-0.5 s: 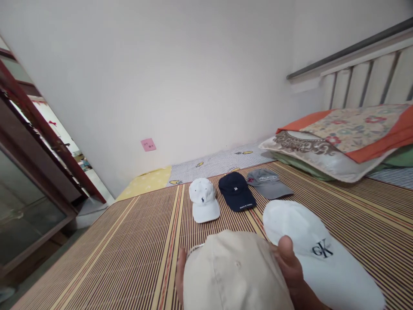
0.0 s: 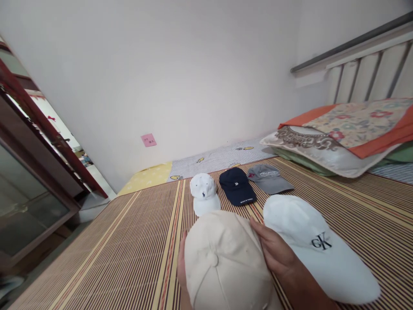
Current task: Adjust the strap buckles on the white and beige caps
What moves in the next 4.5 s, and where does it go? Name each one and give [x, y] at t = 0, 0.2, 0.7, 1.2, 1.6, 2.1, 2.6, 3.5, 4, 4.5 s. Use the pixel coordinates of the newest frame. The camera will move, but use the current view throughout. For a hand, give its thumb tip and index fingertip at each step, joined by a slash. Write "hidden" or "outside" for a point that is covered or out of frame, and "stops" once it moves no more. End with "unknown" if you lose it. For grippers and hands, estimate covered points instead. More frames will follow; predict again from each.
beige baseball cap: [228, 263] [230, 262] [235, 265] [237, 263] [237, 260] [237, 252] [236, 245] stops
right hand: [246, 216]/[235, 220] [243, 215]/[233, 217] [242, 215]/[234, 217] [244, 219]/[241, 221] [246, 222]/[247, 223] [248, 216]/[246, 213] [247, 213]/[245, 210] [248, 218]/[245, 216] [270, 224]/[268, 226] [359, 297]/[362, 306]

